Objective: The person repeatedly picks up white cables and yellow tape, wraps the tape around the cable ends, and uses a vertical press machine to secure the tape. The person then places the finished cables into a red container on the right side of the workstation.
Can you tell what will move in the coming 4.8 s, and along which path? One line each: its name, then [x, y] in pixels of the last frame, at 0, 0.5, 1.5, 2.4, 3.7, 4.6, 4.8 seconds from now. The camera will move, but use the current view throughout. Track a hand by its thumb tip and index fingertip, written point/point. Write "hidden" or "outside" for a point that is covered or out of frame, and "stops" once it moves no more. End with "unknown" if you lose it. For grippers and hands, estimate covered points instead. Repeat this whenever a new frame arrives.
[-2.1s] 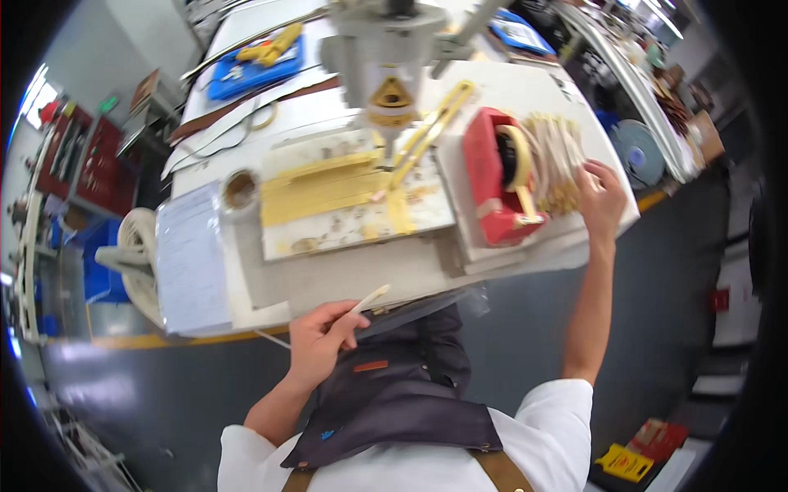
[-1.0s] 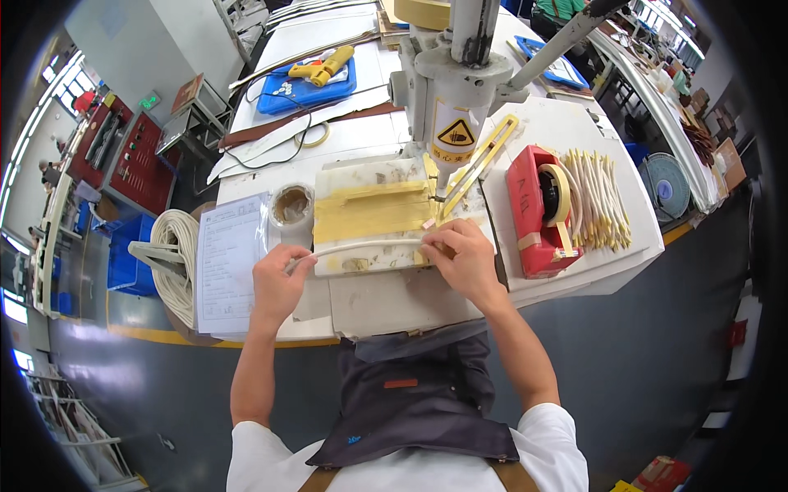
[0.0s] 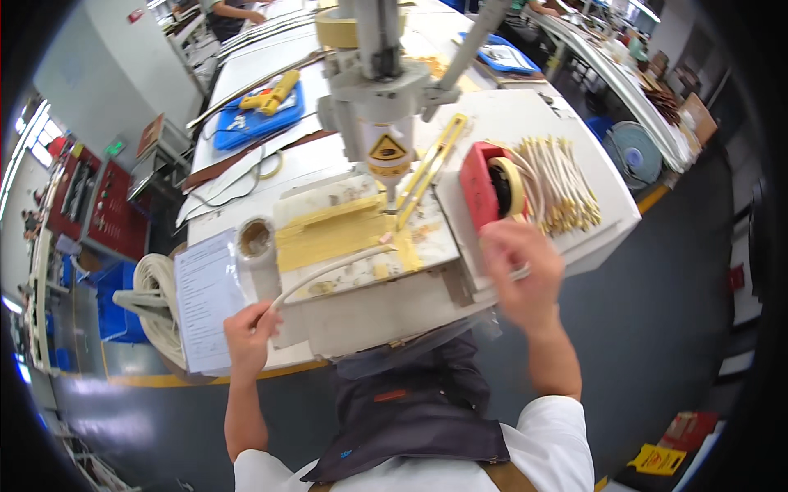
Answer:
long white cord: [326, 267] [459, 324] [463, 280] [461, 334] [477, 329] [456, 318] [448, 318]
small strip of yellow tape: hidden [525, 230] [563, 279] [442, 347] [457, 339] [439, 337] [433, 333]
left hand: [271, 311]/[277, 308] [394, 365]/[405, 364] [413, 326]/[422, 316] [434, 354]/[439, 343] [450, 360]/[442, 349] [425, 341]/[433, 360] [420, 339]/[427, 350]
right hand: [491, 251]/[489, 230] [528, 225]/[524, 236] [553, 284]/[546, 290] [446, 354]/[450, 345] [456, 326]/[458, 296] [443, 335]/[436, 328] [451, 313]/[438, 303]

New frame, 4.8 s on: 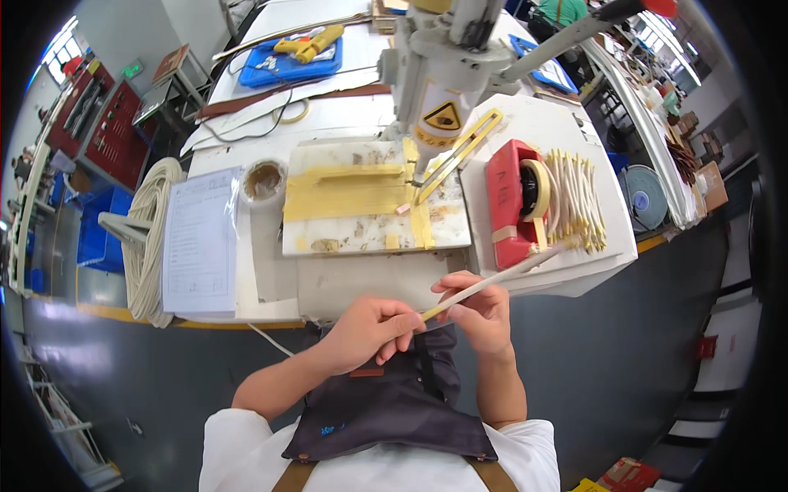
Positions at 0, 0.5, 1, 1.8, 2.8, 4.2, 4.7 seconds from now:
long white cord: [449, 301] [403, 230] [392, 208] [402, 204] [407, 195] [402, 200] [370, 198]
press lever with red knob: [566, 37] [566, 37] [566, 37] [566, 37] [566, 37] [558, 143] [559, 36]
small strip of yellow tape: [431, 314] [393, 237] [403, 200] [413, 195] [417, 188] hidden hidden
left hand: [416, 317]/[420, 330] [360, 268]/[359, 254] [372, 231]/[372, 223] [370, 232]/[384, 215] [378, 220]/[388, 209] [378, 221]/[388, 207] [366, 213]/[368, 194]
right hand: [454, 297]/[443, 285] [446, 195]/[449, 179] [439, 162]/[458, 147] [435, 169]/[449, 150] [443, 158]/[457, 145] [638, 280]/[599, 252] [554, 76]/[575, 48]

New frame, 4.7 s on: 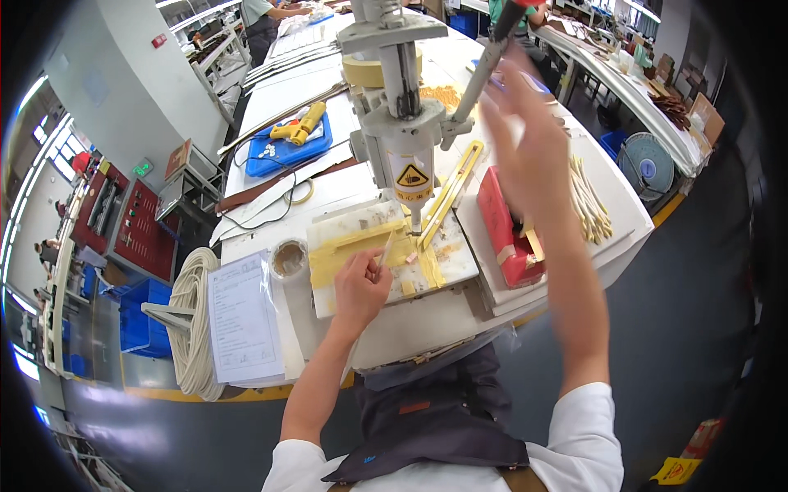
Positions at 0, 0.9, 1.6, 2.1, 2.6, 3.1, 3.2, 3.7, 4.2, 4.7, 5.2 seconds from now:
long white cord: [384, 255] [384, 251] [382, 254] [384, 253] [412, 339] [357, 287] [358, 284] [361, 284] [352, 272] [483, 300] [481, 285]
short white cord piece with yellow tips: [448, 194] [455, 181] [567, 202] [592, 195] hidden hidden hidden hidden hidden hidden hidden
left hand: [384, 268]/[381, 251] [381, 265]/[379, 254] [376, 269]/[375, 257] [379, 265]/[377, 255] [400, 350]/[401, 344] [307, 309]/[305, 303] [307, 307]/[305, 301] [310, 305]/[310, 300] [301, 311]/[302, 309] [430, 353]/[441, 351] [435, 342]/[444, 340]
right hand: [490, 106]/[502, 69] [434, 240]/[426, 229] [576, 239]/[587, 233] [598, 201]/[599, 193] [432, 336]/[427, 329] [417, 279]/[415, 272] [417, 276]/[418, 270] [419, 278]/[420, 272] [484, 268]/[487, 242] [545, 240]/[540, 249] [552, 274]/[542, 282]

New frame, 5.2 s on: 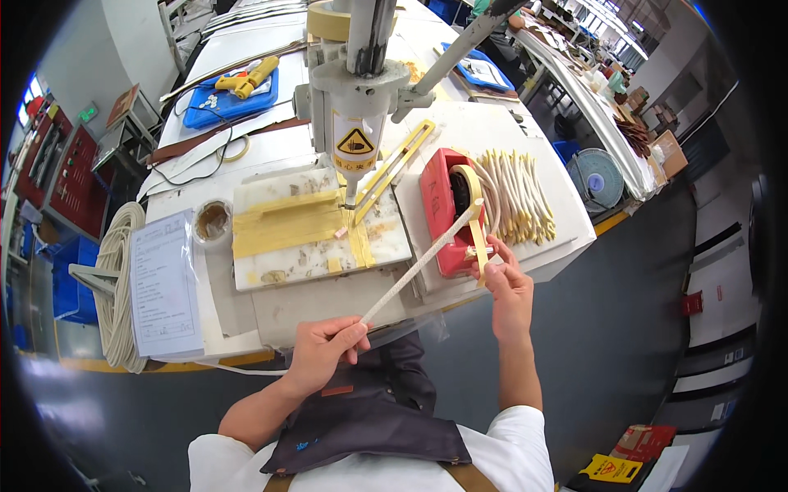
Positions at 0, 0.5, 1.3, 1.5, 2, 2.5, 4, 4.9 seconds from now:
long white cord: [412, 271] [412, 277] [417, 316] [419, 323] [419, 333] [421, 346] [411, 339] [359, 282]
small strip of yellow tape: [483, 268] [510, 269] [388, 340] [390, 346] [394, 356] [403, 363] [382, 351] [347, 299]
left hand: [360, 327]/[369, 325] [364, 326]/[373, 322] [378, 348]/[382, 331] [385, 353]/[383, 343] [394, 366]/[382, 361] [390, 368]/[396, 391] [369, 360]/[364, 347] [319, 334]/[323, 332]
right hand: [489, 267]/[477, 274] [505, 278]/[500, 282] [390, 344]/[404, 346] [394, 349]/[405, 348] [401, 347]/[399, 338] [401, 352]/[397, 318] [383, 352]/[378, 333] [394, 239]/[376, 238]

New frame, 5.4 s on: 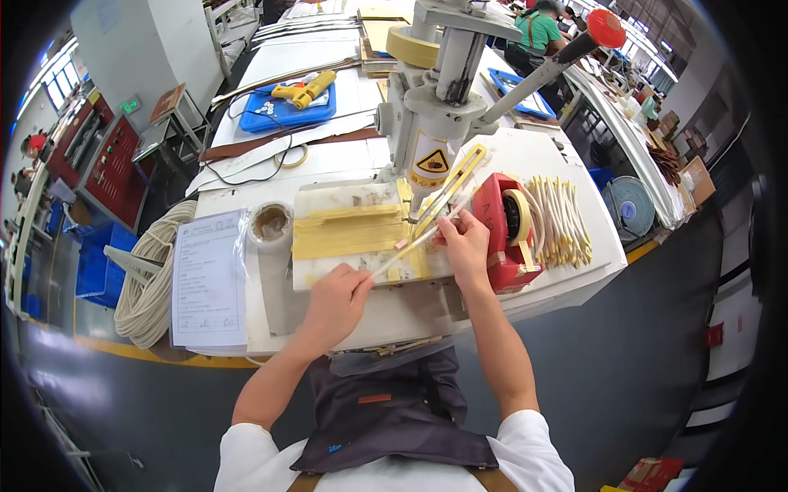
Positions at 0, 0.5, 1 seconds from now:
small strip of yellow tape: [393, 261] [399, 240] [408, 237]
left hand: [371, 286]/[370, 281] [367, 268]/[369, 260] [374, 272]/[379, 257]
right hand: [440, 218]/[443, 208] [432, 208]/[446, 192] [433, 212]/[440, 205]

